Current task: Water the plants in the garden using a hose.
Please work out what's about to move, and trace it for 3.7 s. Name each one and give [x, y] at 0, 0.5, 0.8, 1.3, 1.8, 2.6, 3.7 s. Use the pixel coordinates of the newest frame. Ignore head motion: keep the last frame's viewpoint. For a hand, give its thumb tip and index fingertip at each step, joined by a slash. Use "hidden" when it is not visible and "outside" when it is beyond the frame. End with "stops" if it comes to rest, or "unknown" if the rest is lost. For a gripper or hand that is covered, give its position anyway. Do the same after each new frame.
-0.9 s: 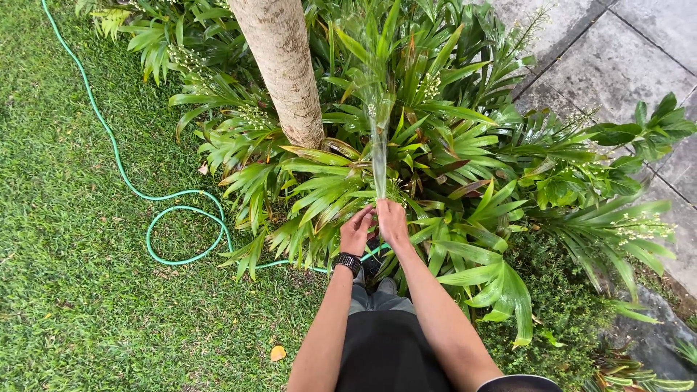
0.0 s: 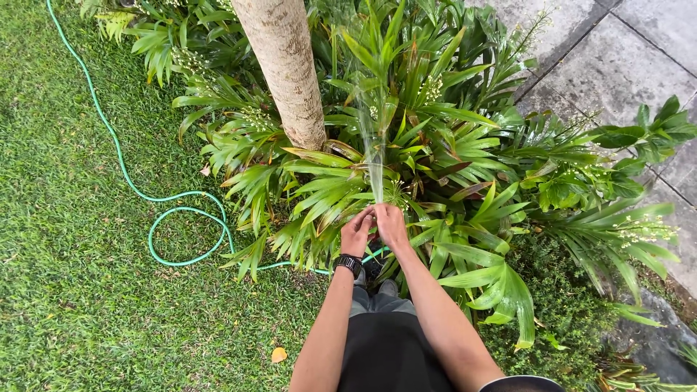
green garden hose: [375, 253] [376, 253] [377, 254] [381, 260] [399, 261] [422, 268] [432, 277]
left hand: [368, 216]/[371, 207] [370, 217]/[373, 208] [370, 219]/[373, 209] [374, 222]/[377, 213] [389, 219]/[390, 209] [425, 243]/[427, 234] [442, 246]/[445, 237]
right hand: [378, 205]/[370, 211] [379, 206]/[371, 214] [381, 208]/[371, 215] [388, 212]/[381, 221] [414, 218]/[410, 235] [437, 237]/[427, 249] [458, 241]/[442, 252]

